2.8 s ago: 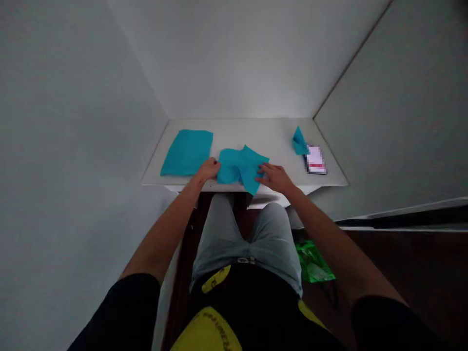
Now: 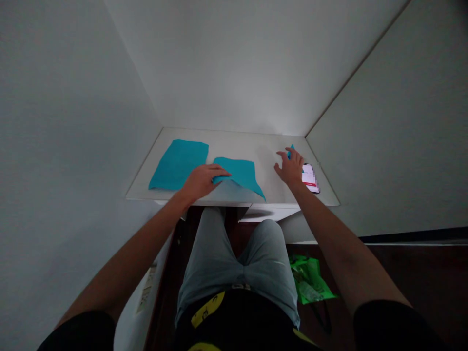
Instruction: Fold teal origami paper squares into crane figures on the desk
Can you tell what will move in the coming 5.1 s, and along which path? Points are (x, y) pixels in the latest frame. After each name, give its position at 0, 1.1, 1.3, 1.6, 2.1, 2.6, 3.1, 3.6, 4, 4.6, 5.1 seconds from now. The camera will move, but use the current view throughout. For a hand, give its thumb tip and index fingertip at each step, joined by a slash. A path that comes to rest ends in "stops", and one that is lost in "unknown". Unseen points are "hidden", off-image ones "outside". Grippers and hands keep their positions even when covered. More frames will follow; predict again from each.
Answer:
teal paper sheet: (238, 175) (186, 161) stops
teal origami paper: (292, 152) (259, 167) (252, 173) (249, 180) (256, 190) (263, 187) (263, 185) (265, 182) (272, 177) (277, 171) (269, 178)
left hand: (222, 179)/(232, 176) (166, 185)/(171, 181) (193, 174)/(192, 167) (249, 177)/(245, 174) (257, 192)/(252, 184) (258, 189)/(257, 181) (257, 188)/(257, 177) (253, 181)/(260, 178) (267, 185)/(265, 175) (262, 174)/(268, 170) (263, 183)/(263, 182)
right hand: (276, 163)/(278, 153) (269, 182)/(264, 176) (263, 185)/(257, 182) (260, 185)/(252, 183) (260, 181)/(262, 182) (265, 177)/(265, 178) (272, 174)/(271, 178) (280, 170)/(278, 180) (285, 169)/(280, 179) (268, 178)/(275, 180) (262, 181)/(266, 182)

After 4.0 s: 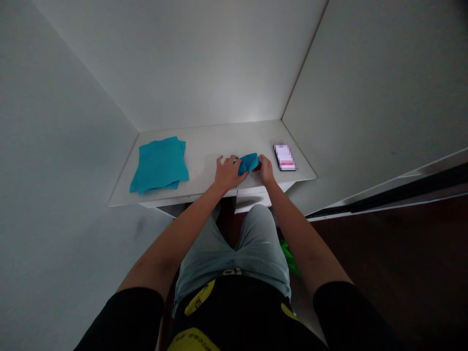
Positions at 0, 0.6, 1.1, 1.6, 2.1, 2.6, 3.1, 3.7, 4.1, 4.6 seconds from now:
teal origami paper: (249, 163) (251, 155) (246, 164) (248, 159) (242, 165) (243, 166) (242, 173) (240, 171) (236, 171) (237, 165)
left hand: (246, 171)/(243, 162) (239, 161)/(244, 157) (242, 169)/(243, 169) (239, 160)/(244, 155) (232, 159)/(233, 158) (231, 163)/(232, 161) (240, 161)/(238, 157) (231, 149)/(231, 156) unknown
right hand: (259, 152)/(258, 163) (243, 164)/(253, 164) (240, 168)/(245, 169) (247, 162)/(249, 162) (246, 164)/(247, 161) (249, 160)/(249, 160) (242, 165)/(243, 167) (244, 163)/(246, 164) (249, 158)/(251, 160) (254, 157)/(254, 158)

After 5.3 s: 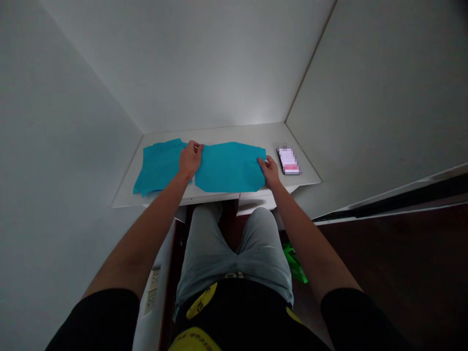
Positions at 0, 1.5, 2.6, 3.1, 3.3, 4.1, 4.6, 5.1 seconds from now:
teal origami paper: (230, 167) (235, 176) (235, 175) (233, 174) (230, 176) (154, 162) (155, 172) (152, 170)
left hand: (202, 145)/(200, 148) (230, 173)/(229, 164) (223, 164)/(208, 152) (233, 198)/(234, 176) (224, 189)/(230, 184) (165, 178)/(167, 171) (178, 173)/(162, 165) (168, 165)/(163, 159)
right hand: (259, 158)/(259, 160) (250, 168)/(248, 162) (241, 171)/(254, 156) (245, 165)/(258, 150) (264, 156)/(268, 146) (264, 156)/(263, 151) (263, 157)/(260, 156) (259, 157)/(256, 159)

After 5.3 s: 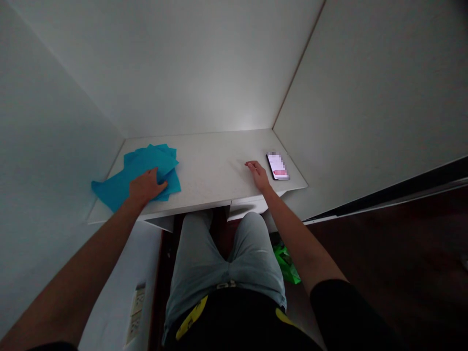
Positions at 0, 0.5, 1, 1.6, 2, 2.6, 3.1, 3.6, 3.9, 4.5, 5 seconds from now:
teal origami paper: (135, 179) (194, 150) (223, 179) (222, 173) (222, 172) (225, 174) (226, 180) (223, 179) (220, 181) (221, 178) (226, 185)
left hand: (167, 180)/(157, 169) (195, 173)/(202, 168) (207, 195)/(212, 183) (207, 182)/(206, 185) (205, 182)/(195, 168) (225, 184)/(224, 173) (221, 174)/(214, 163) (219, 186)/(217, 173) (221, 200)/(223, 188) (219, 190)/(220, 179) (210, 179)/(205, 173)
right hand: (249, 163)/(246, 165) (251, 162)/(247, 161) (250, 163)/(241, 165) (245, 198)/(242, 182) (239, 181)/(245, 184) (223, 182)/(220, 173) (223, 194)/(231, 174) (228, 202)/(228, 180) (231, 194)/(228, 187) (223, 196)/(219, 184) (225, 207)/(224, 197)

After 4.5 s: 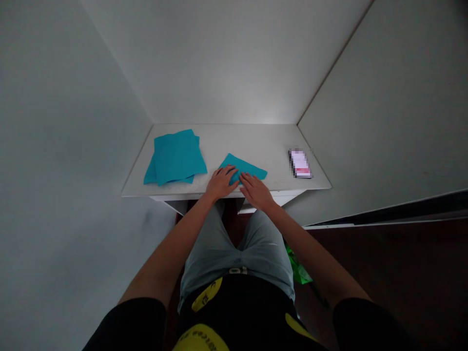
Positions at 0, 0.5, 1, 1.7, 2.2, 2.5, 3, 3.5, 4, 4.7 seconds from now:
teal origami paper: (241, 170) (246, 177) (241, 178) (243, 183) (245, 173) (248, 176) (248, 178) (248, 178) (249, 176) (250, 171)
left hand: (237, 181)/(239, 170) (229, 170)/(225, 164) (237, 175)/(229, 167) (234, 175)/(239, 170) (243, 186)/(242, 175) (238, 185)/(240, 174) (241, 191)/(241, 177) (239, 182)/(239, 176) (234, 178)/(240, 174) (244, 191)/(244, 174)
right hand: (241, 188)/(238, 176) (243, 198)/(242, 189) (242, 179)/(240, 160) (240, 183)/(237, 172) (248, 182)/(259, 168) (254, 187)/(261, 173) (262, 187)/(260, 179) (265, 181)/(263, 184) (236, 182)/(235, 177) (179, 207)/(189, 200)

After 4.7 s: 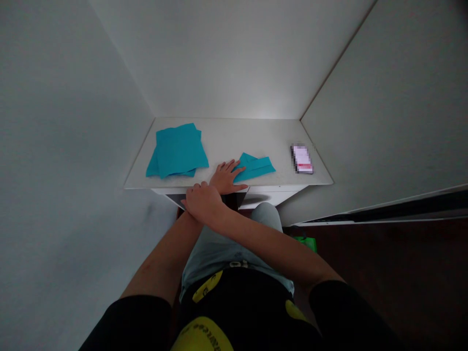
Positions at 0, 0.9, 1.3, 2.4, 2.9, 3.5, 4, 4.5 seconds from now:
teal origami paper: (252, 167) (252, 171) (252, 171) (245, 162) (239, 169) (244, 169) (243, 166) (246, 163)
left hand: (246, 186)/(246, 169) (243, 185)/(244, 174) (243, 186)/(243, 174) (238, 159)/(235, 160) (225, 165)/(224, 153) (246, 176)/(247, 174) (251, 182)/(250, 175) (248, 176)/(247, 166)
right hand: (182, 200)/(191, 194) (169, 207)/(188, 199) (173, 206)/(190, 199) (269, 162)/(277, 149) (250, 182)/(249, 173) (257, 188)/(253, 181) (254, 179)/(255, 178) (253, 181)/(251, 175)

